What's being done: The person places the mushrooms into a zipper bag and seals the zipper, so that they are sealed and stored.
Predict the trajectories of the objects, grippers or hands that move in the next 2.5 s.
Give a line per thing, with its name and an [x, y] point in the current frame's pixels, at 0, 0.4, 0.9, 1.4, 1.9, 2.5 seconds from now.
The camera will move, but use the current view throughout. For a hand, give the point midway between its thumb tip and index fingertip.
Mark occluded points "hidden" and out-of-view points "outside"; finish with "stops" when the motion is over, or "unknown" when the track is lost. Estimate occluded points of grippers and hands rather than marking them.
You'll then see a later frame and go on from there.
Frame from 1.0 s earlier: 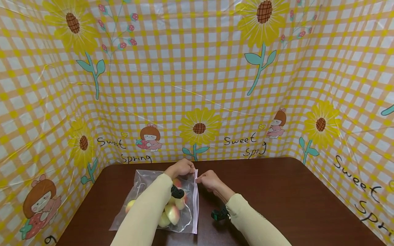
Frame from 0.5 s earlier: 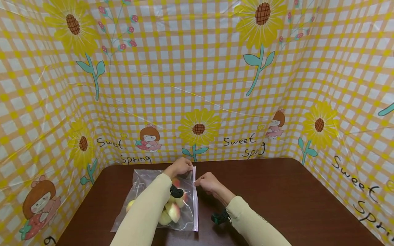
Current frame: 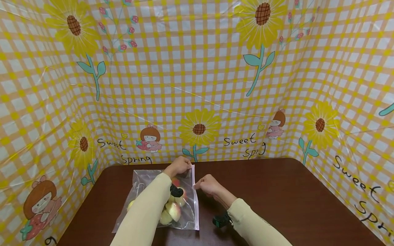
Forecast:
right hand: [207, 188] [208, 190] [208, 194] [208, 200] [208, 205] [209, 213]

